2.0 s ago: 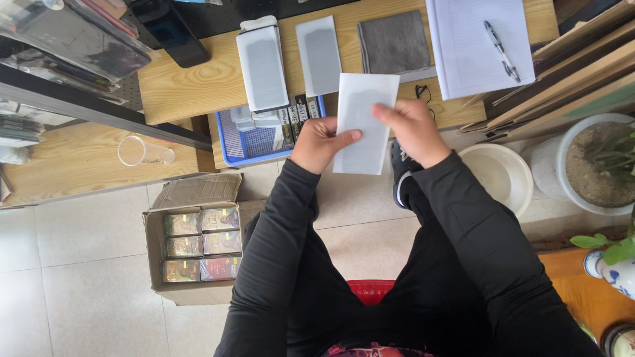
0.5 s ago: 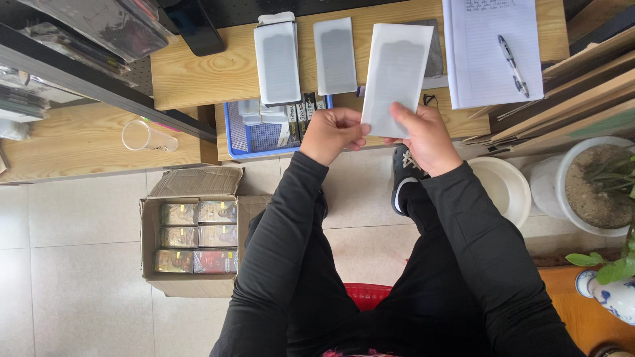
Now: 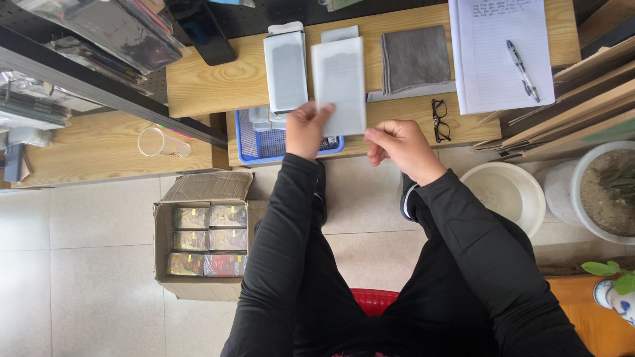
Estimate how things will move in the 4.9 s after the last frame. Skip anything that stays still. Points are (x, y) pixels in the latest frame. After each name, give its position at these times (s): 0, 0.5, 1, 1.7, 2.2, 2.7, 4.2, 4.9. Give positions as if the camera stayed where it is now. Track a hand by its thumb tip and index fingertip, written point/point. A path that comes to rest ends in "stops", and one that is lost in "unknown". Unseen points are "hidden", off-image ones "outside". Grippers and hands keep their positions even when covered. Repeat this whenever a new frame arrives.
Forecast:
screen protector in white sleeve: (339, 87) (284, 69) (287, 64) (286, 65) (286, 71) stops
white translucent sleeve: (339, 33) (339, 33) (339, 33) (339, 33) (358, 59) (361, 83) (345, 143) (409, 197)
black glass screen protector: hidden hidden hidden hidden hidden hidden (366, 98) (450, 104)
left hand: (332, 105)/(332, 104) (276, 89)/(257, 72) (308, 94)/(283, 77) (309, 95)/(282, 76) (349, 88)/(348, 105) (350, 109)/(343, 112) (343, 119)/(390, 136) (400, 181)/(442, 209)
right hand: (366, 130)/(368, 142) (367, 132)/(367, 140) (361, 138)/(360, 146) (357, 140)/(355, 146) (377, 127)/(374, 135) (385, 122)/(384, 123) (416, 121)/(381, 92) (508, 72)/(472, 53)

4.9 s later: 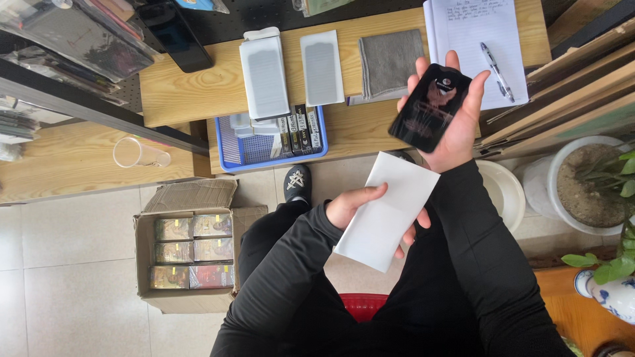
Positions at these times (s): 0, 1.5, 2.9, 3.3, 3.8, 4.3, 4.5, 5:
white translucent sleeve: (387, 211) (342, 158) (332, 154) (328, 149) (353, 170) (349, 162) stops
black glass screen protector: (430, 107) (347, 157) (338, 153) (332, 145) (361, 169) (355, 158) (360, 159) (353, 153)
left hand: (383, 187)/(426, 213) (324, 128)/(365, 135) (307, 127)/(356, 129) (302, 115)/(348, 114) (336, 137)/(377, 152) (333, 132)/(374, 139) (346, 131)/(364, 120) (328, 124)/(366, 122)
right hand: (484, 75)/(449, 57) (367, 162)/(352, 118) (355, 189)/(334, 149) (329, 213)/(303, 187) (373, 166)/(348, 124) (389, 146)/(372, 95) (366, 164)/(356, 114) (380, 152)/(376, 96)

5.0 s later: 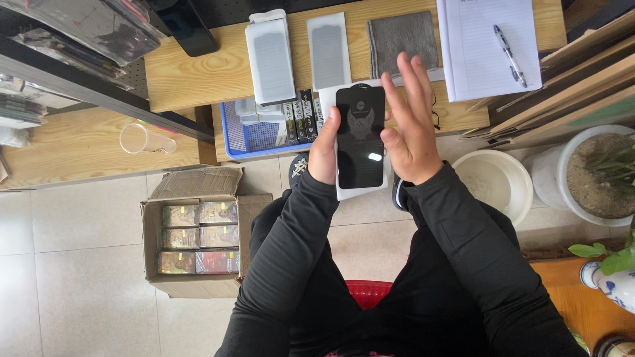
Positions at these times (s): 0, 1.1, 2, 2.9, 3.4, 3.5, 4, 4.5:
white translucent sleeve: (353, 141) (298, 108) (304, 113) (358, 144) (353, 124) (351, 128) (336, 121) (346, 115)
black glass screen protector: (360, 137) (307, 104) (312, 109) (373, 149) (367, 128) (374, 131) (406, 121) (396, 122)
left hand: (335, 107)/(375, 104) (272, 86)/(277, 60) (277, 89)/(285, 61) (381, 139)/(375, 89) (388, 136)/(352, 77) (373, 131)/(350, 80) (338, 107)/(335, 108) (341, 107)/(339, 116)
right hand: (388, 133)/(385, 77) (334, 190)/(313, 150) (345, 196)/(325, 157) (395, 139)/(372, 100) (380, 117)/(378, 92) (387, 104)/(377, 83) (447, 90)/(388, 74) (434, 88)/(381, 77)

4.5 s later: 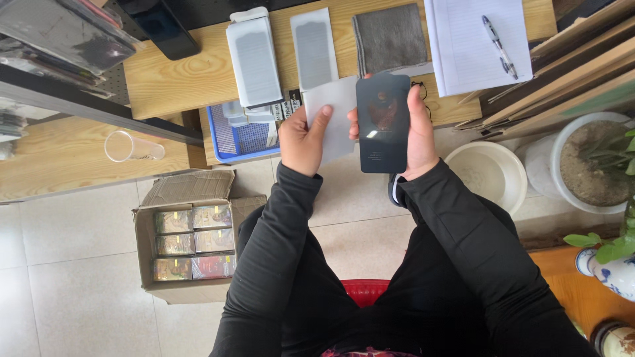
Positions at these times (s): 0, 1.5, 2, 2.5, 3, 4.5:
white translucent sleeve: (332, 117) (343, 121) (343, 133) (345, 143) (330, 127) (379, 137)
black glass screen protector: (383, 123) (386, 95) (351, 114) hidden hidden hidden
left hand: (327, 109)/(326, 118) (342, 124)/(344, 116) (354, 122)/(344, 114) (357, 125)/(348, 116) (330, 103)/(321, 99) (372, 176)/(373, 152)
right hand: (421, 87)/(366, 77) (435, 61)/(437, 53) (358, 114)/(353, 93) (359, 116)/(358, 109) (335, 142)/(332, 139) (422, 63)/(407, 81)

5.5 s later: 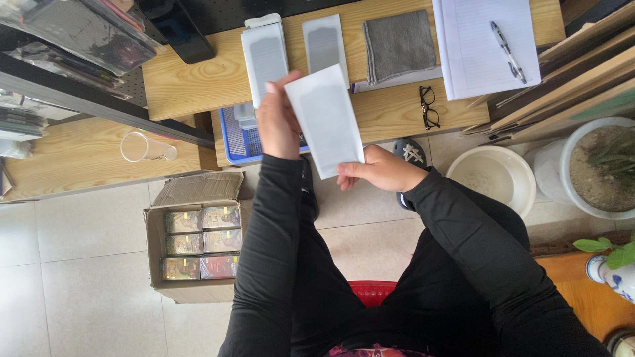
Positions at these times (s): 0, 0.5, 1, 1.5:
white translucent sleeve: (325, 121) (360, 145) (362, 149) (332, 126)
left hand: (269, 83)/(297, 74) (366, 118)/(357, 132) (363, 122)/(359, 139) (306, 89)/(317, 100)
right hand: (335, 169)/(338, 185) (367, 120)/(360, 131) (378, 103)/(380, 110) (351, 136)/(350, 148)

